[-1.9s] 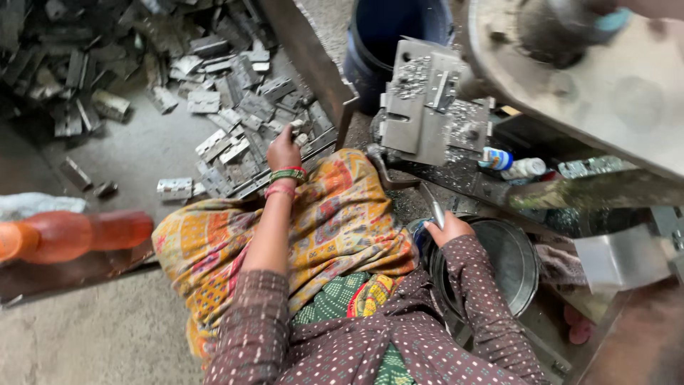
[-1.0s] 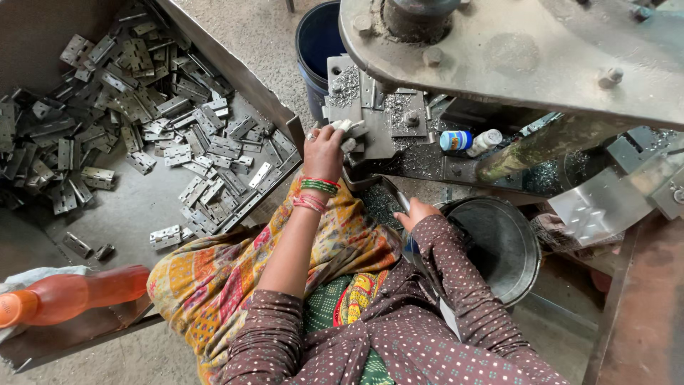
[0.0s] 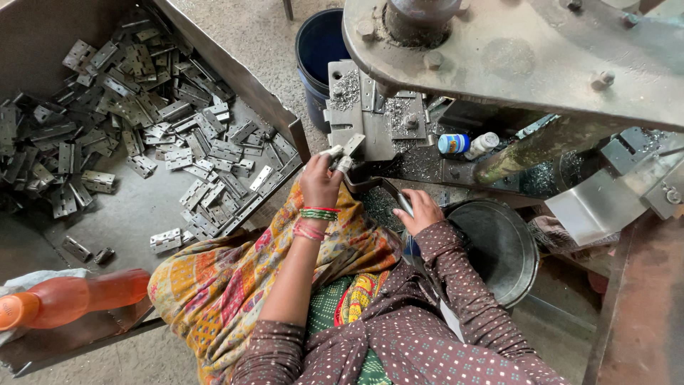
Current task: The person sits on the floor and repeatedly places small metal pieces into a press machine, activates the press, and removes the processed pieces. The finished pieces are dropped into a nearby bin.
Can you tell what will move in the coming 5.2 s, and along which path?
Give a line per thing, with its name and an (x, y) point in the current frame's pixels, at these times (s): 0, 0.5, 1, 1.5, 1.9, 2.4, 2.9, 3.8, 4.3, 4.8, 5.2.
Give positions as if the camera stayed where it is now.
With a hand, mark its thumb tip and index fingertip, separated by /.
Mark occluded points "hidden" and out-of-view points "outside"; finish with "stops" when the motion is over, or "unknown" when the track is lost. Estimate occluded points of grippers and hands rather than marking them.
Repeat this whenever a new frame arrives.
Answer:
steel press lever: (398, 197) (418, 204) (418, 204) (409, 206) (398, 192) (393, 205) (393, 204) (394, 202) (407, 196) (416, 190) (416, 187)
small steel hinge: (351, 147) (414, 200) (411, 200) (376, 137) (367, 114) (367, 93) (365, 94) (365, 89) (369, 93) (379, 127) (375, 126)
left hand: (341, 167)/(333, 157) (395, 214)/(394, 202) (401, 226)/(392, 201) (384, 167)/(389, 147) (375, 145)/(372, 140) (374, 140)/(371, 130) (373, 120)/(370, 114) (367, 117)/(366, 116) (370, 126)/(368, 124) (379, 146)/(380, 137) (367, 145)/(358, 126)
right hand: (395, 211)/(407, 191) (424, 197)/(415, 193) (429, 200)/(424, 203) (417, 195)/(411, 193) (406, 199)/(411, 193) (386, 223)/(404, 203) (394, 220)/(407, 206) (393, 219)/(408, 208) (400, 219)/(413, 203) (401, 202)/(410, 191) (402, 204)/(411, 191)

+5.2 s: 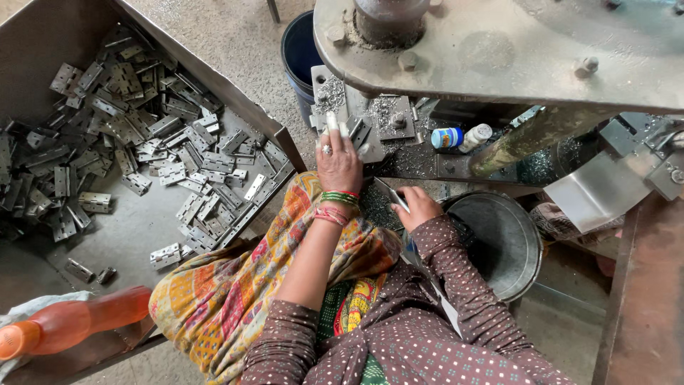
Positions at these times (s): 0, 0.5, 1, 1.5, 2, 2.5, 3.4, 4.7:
steel press lever: (391, 194) (390, 192) (391, 198) (390, 203) (390, 206) (389, 206) (393, 192) (381, 202)
small steel hinge: (360, 132) (355, 115) (354, 109) (355, 101) (354, 99) (354, 96) (362, 94) (362, 94)
left hand: (355, 151)/(344, 133) (360, 145)/(358, 142) (358, 147)/(356, 147) (358, 142)/(357, 142) (358, 136)/(357, 137) (359, 141)/(359, 141) (303, 231)/(302, 216) (194, 285)/(197, 269)
right hand: (395, 206)/(403, 192) (393, 210)/(402, 193) (389, 223)/(403, 207) (391, 225)/(405, 213) (387, 221)/(402, 210) (386, 223)/(401, 211) (402, 222)/(414, 211) (379, 238)/(385, 220)

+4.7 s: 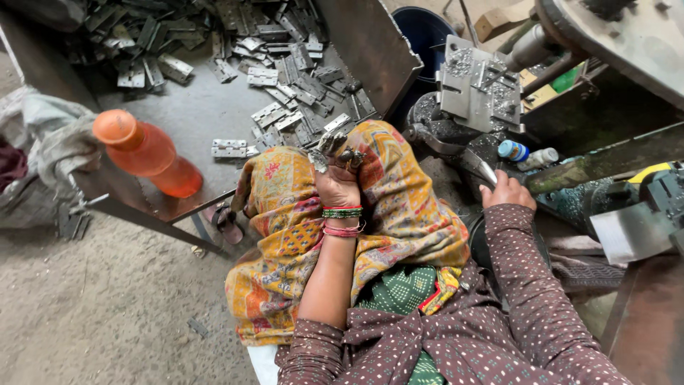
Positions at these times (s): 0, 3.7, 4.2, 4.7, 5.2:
steel press lever: (478, 167) (515, 131) stops
handful of steel hinges: hidden hidden (318, 34) (327, 51) (278, 58)
right hand: (483, 190)/(499, 173) (334, 174)/(330, 171) (325, 168)/(318, 164) (329, 171)/(323, 166) (347, 177)/(342, 165)

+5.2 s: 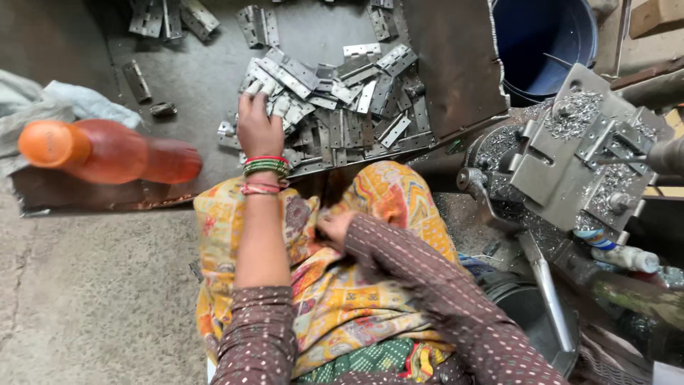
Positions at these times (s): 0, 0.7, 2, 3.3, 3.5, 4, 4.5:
steel press lever: (540, 273) (540, 273) (512, 254) (465, 247) (471, 244) (462, 248) (464, 246)
small steel hinge: hidden hidden (439, 215) (551, 160) (546, 156) (560, 154) (566, 141)
left hand: (285, 94)/(271, 77) (322, 83)/(308, 58) (424, 210)/(436, 205) (542, 187)/(539, 177) (537, 190)/(529, 182) (540, 194)/(536, 184) (545, 175)/(540, 169)
right hand: (320, 245)/(321, 226) (339, 253)/(336, 245) (503, 313)/(520, 304) (467, 274)/(479, 278) stops

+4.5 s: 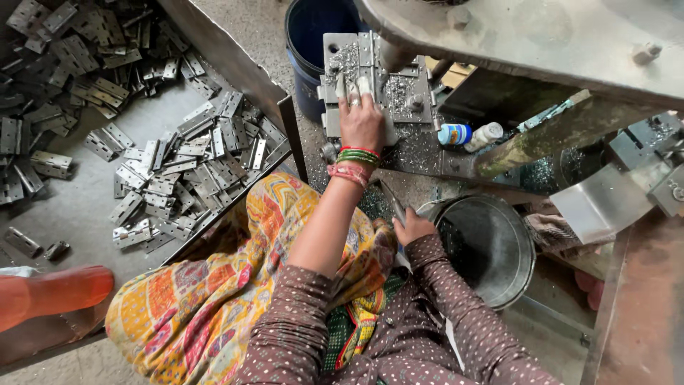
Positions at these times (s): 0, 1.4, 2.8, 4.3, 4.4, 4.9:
steel press lever: (393, 201) (397, 186) (399, 193) (414, 177) (414, 178) (408, 180)
small steel hinge: (366, 78) (372, 97) (370, 71) (373, 63) stops
small steel hinge: hidden hidden hidden (204, 131) (204, 128) (242, 128)
left hand: (372, 108)/(369, 107) (378, 112)/(374, 110) (378, 101)/(375, 98) (223, 139)/(219, 133) (220, 127)/(215, 127) (250, 128)/(244, 116)
right hand: (393, 217)/(407, 210) (408, 190)/(421, 178) (395, 211)/(412, 201) (415, 195)/(427, 178) (415, 195)/(427, 178) (405, 197)/(416, 176)

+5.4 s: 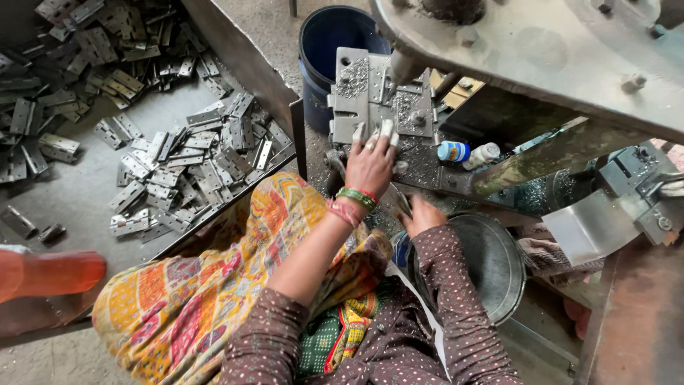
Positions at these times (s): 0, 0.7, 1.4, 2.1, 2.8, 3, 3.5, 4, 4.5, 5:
steel press lever: (401, 199) (392, 211) (389, 211) (397, 203) (395, 202) (388, 210) (395, 197) (393, 194) (395, 196) (388, 210)
small steel hinge: (383, 130) (377, 106) (377, 100) (376, 92) (376, 86) (377, 83) (390, 151) (379, 123) (377, 113) (375, 102)
left hand: (391, 154)/(395, 134) (380, 129)/(377, 125) (378, 132)/(376, 124) (377, 127)/(376, 123) (375, 115)/(373, 117) (375, 117)/(373, 119) (383, 165)/(383, 151) (372, 135)/(373, 118) (381, 137)/(379, 130) (378, 129)/(374, 118)
right hand: (400, 213)/(411, 195) (389, 229)/(406, 216) (387, 229)/(402, 222) (389, 225)/(411, 216) (391, 223)/(409, 217) (383, 226)/(399, 219) (405, 202)/(420, 186) (406, 203)/(418, 189) (406, 205)/(416, 191) (385, 228)/(402, 218)

